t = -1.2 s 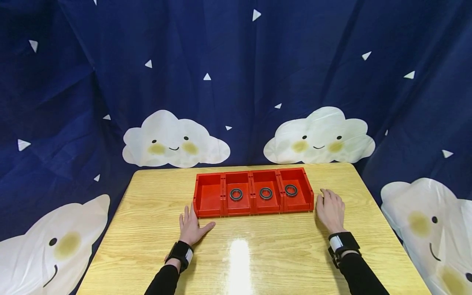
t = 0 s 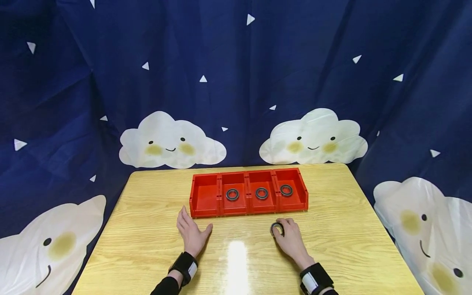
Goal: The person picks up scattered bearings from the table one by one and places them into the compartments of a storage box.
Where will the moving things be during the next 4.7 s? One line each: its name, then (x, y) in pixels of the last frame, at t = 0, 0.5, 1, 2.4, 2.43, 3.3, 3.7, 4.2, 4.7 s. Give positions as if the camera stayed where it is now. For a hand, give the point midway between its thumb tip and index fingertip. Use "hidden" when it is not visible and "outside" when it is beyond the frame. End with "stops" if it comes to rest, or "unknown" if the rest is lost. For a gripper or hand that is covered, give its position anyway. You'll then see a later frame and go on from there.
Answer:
black ring-shaped ball bearing: (277, 229) (246, 236) (246, 235) (226, 204) (224, 203) (207, 191) (204, 192) (203, 194) (204, 196)
left hand: (202, 215) (249, 236) (252, 236) (231, 202) (229, 201) (212, 189) (208, 191) (208, 193) (207, 195)
right hand: (278, 225) (258, 231) stops

